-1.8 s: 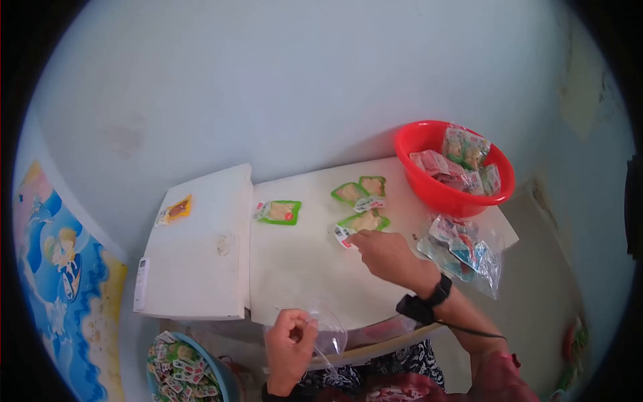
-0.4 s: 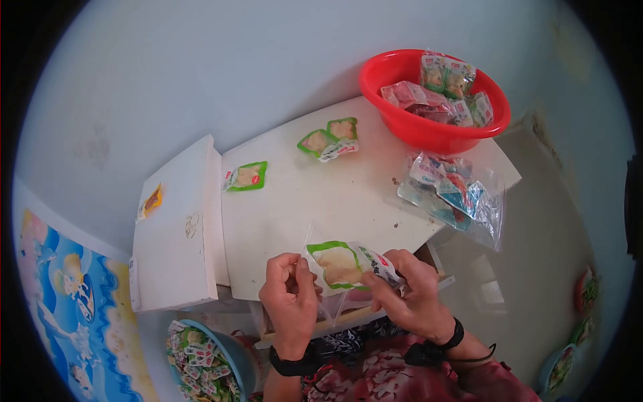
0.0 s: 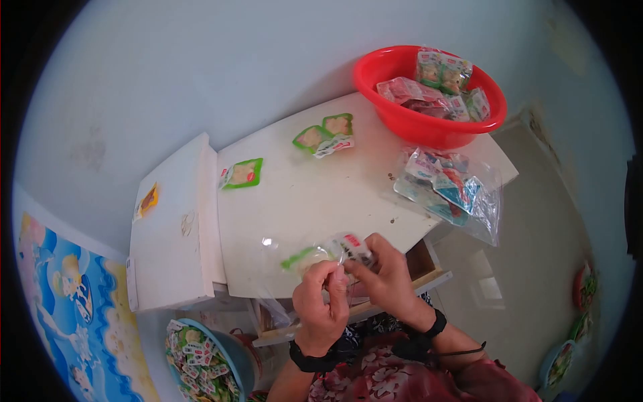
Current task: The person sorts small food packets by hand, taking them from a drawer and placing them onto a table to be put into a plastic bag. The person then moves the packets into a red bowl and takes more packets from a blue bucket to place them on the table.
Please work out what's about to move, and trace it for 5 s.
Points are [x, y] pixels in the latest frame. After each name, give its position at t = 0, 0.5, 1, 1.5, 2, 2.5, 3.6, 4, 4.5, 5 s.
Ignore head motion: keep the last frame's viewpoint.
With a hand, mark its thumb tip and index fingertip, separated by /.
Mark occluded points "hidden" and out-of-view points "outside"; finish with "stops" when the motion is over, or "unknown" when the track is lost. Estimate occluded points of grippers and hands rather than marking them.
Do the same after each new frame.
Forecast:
clear zip plastic bag: [296, 265] [296, 255] [297, 239] [304, 227] [309, 241] [287, 237] [316, 248] [320, 240] [316, 232] [303, 233]
green-edged snack packet: [323, 256] [318, 261] [309, 242] [317, 243] [314, 237] [306, 235] [297, 242] [301, 238] [298, 230] [280, 244]
left hand: [338, 273]/[334, 266] [329, 271]/[327, 259] [324, 286]/[297, 277] [306, 278]/[295, 262] [328, 304]/[331, 293] [335, 261]/[334, 254] [325, 295]/[318, 282] [311, 274]/[303, 259] [306, 281]/[311, 274] [297, 282]/[297, 274]
right hand: [347, 262]/[357, 258] [343, 256]/[337, 262] [347, 248]/[338, 249] [338, 261]/[332, 257] [337, 249]/[328, 247] [337, 253]/[329, 248] [320, 243]/[318, 225] [324, 251]/[327, 218] [343, 225]/[339, 206] [371, 212]/[359, 216]

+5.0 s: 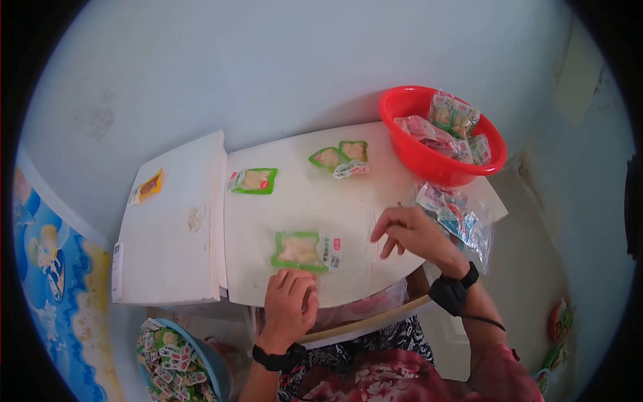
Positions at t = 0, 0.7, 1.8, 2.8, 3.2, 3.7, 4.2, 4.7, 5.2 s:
clear zip plastic bag: [323, 246] [318, 251] [312, 254] [324, 267] [313, 274] [318, 275] [319, 288] [323, 284] [319, 279]
green-edged snack packet: [306, 251] [306, 251] [306, 251] [306, 251] [306, 251] [306, 251] [306, 251] [306, 265] [299, 259]
green-edged snack packet: [334, 161] [327, 163] [403, 254] [307, 280] [288, 290] [291, 276] [287, 296] [306, 297] [306, 298]
left hand: [311, 293]/[313, 285] [313, 294]/[316, 288] [351, 273]/[349, 266] [372, 283]/[370, 280] [366, 284]/[364, 274] [256, 302]/[247, 279] [262, 297]/[257, 271] [278, 305]/[288, 275] [286, 304]/[302, 294]
right hand: [390, 233]/[379, 236] [349, 159]/[345, 155] [430, 279]/[428, 266] [352, 305]/[340, 290] [335, 310]/[308, 287] [332, 279]/[319, 271] [329, 313]/[308, 301] [343, 275]/[341, 256] [328, 257]/[323, 248]

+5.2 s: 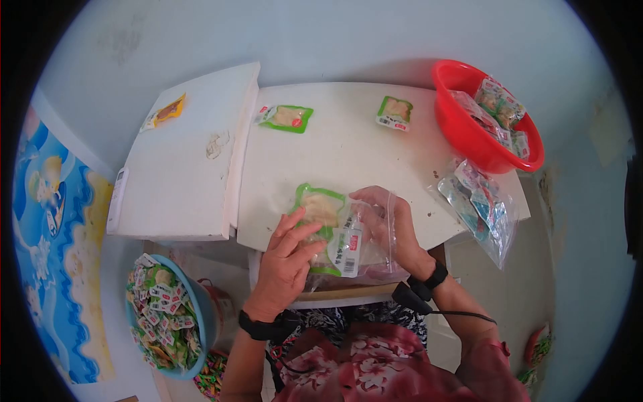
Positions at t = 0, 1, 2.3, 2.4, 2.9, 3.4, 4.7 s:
clear zip plastic bag: [344, 233] [365, 194] [365, 194] [365, 194] [365, 194] [364, 206] [356, 212]
green-edged snack packet: [327, 206] [331, 189] [331, 189] [331, 189] [331, 189] [331, 189] hidden
green-edged snack packet: [332, 251] [341, 237] stops
green-edged snack packet: [395, 113] [397, 110] [413, 220] [429, 222] [466, 200] [444, 201] [340, 191]
left hand: [301, 255]/[323, 246] [324, 244]/[341, 228] [385, 220]/[355, 178] [403, 223]/[375, 175] [413, 221]/[403, 182] [398, 217]/[404, 185] [324, 165]/[317, 140]
right hand: [359, 210]/[354, 199] [409, 125]/[407, 117] [457, 225]/[441, 208] [454, 223]/[438, 211] [478, 207]/[471, 195] [457, 202]/[446, 194] [420, 210]/[412, 206]

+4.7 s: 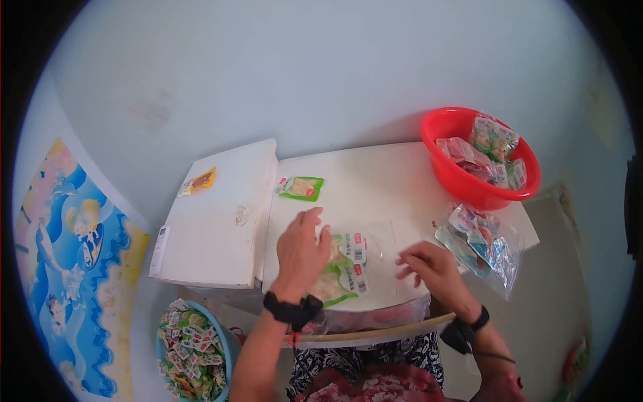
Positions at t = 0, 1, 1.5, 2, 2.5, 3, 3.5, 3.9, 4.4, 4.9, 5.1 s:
clear zip plastic bag: [357, 263] [357, 263] [357, 263] [357, 263] [357, 263] [350, 268] [354, 274] [343, 274] [343, 277] [335, 281] [337, 280]
green-edged snack packet: [338, 284] [338, 284] [338, 284] [338, 284] [338, 284] [333, 285] [324, 287] [314, 289] hidden hidden hidden
green-edged snack packet: [344, 247] [344, 247] [344, 247] [344, 247] [344, 247] [344, 247] [331, 251] [327, 254] [328, 257] [321, 263] [322, 261]
green-edged snack packet with red dot: [300, 188] [303, 202] [329, 173] [380, 308] [454, 272] [413, 261] [377, 276] [358, 281] [349, 290] [336, 296] [339, 295]
left hand: [325, 230]/[319, 210] [306, 195]/[308, 189] [326, 183]/[317, 169] [372, 316]/[366, 302] [348, 306]/[341, 290] [315, 297]/[300, 272] [316, 302]/[303, 272] [309, 301]/[297, 271] [296, 300]/[282, 266] [322, 308]/[305, 278] [319, 306]/[306, 281]
right hand: [407, 259]/[402, 256] [469, 311]/[465, 305] [475, 313]/[474, 303] [410, 327]/[411, 306] [475, 278]/[476, 268] [433, 262]/[430, 256] [398, 267]/[393, 263] [379, 280]/[376, 268] [374, 279]/[376, 283] [361, 285]/[364, 280] [380, 299]/[388, 291]

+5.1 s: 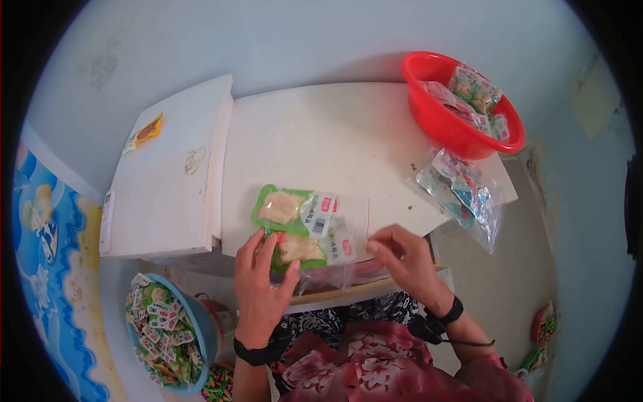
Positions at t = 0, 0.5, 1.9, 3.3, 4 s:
clear zip plastic bag: [311, 231] [318, 216] [325, 203] [314, 210] [314, 210]
green-edged snack packet with red dot: [314, 249] [334, 227] [335, 221] [331, 217] [331, 217]
left hand: [293, 265]/[275, 236] [315, 264]/[304, 242] [310, 212]/[280, 159] [268, 235]/[252, 206] [217, 340]/[216, 339]
right hand: [365, 252]/[372, 242] [383, 209]/[386, 208] [354, 179]/[353, 178] [373, 191]/[377, 190] [333, 344]/[325, 333]

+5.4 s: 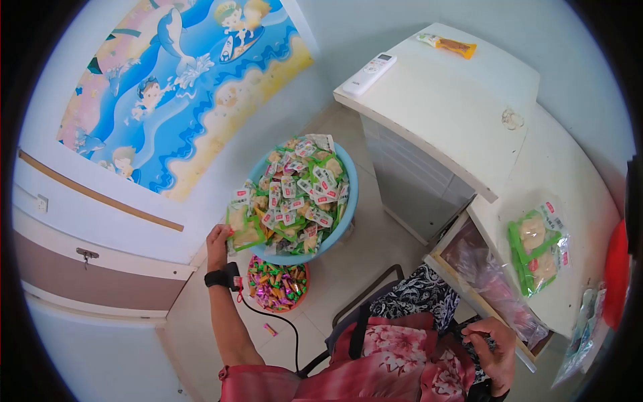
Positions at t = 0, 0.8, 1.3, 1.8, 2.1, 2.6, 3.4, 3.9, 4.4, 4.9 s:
clear zip plastic bag: [540, 247] [540, 247] [540, 247] [540, 247] [540, 247] [544, 245] [534, 224] [518, 249] [522, 242] [524, 246]
green-edged snack packet: [535, 227] [535, 227] [535, 227] [535, 227] [535, 227] [542, 227] [547, 206] [541, 232] [555, 245] [555, 245]
green-edged snack packet with red dot: [545, 266] [545, 266] [545, 266] [545, 266] [545, 266] [552, 269] [555, 250] [540, 282] [557, 282] [557, 282]
green-edged snack packet with red dot: [244, 223] [518, 326] [569, 346] [568, 349] [562, 345] [555, 334] [574, 322] [573, 323] [558, 322] [567, 311]
green-edged snack packet: hidden [464, 321] [543, 334] [585, 287] [578, 286] stops
left hand: [228, 226]/[231, 230] [509, 313]/[505, 309] [565, 327]/[568, 315] [591, 287]/[594, 273] [570, 338]/[579, 305] [537, 299]/[555, 277] [541, 264]/[562, 223] [508, 289]/[538, 269] [543, 300]/[547, 288] [550, 284]/[548, 284]
right hand: [472, 338]/[470, 330] [539, 316]/[532, 309] [583, 349]/[585, 342] [574, 361]/[577, 355] [570, 355]/[574, 347] [567, 342]/[567, 332] [586, 333]/[585, 323] [581, 337]/[584, 326] [565, 334]/[571, 321] [575, 325]/[578, 312]

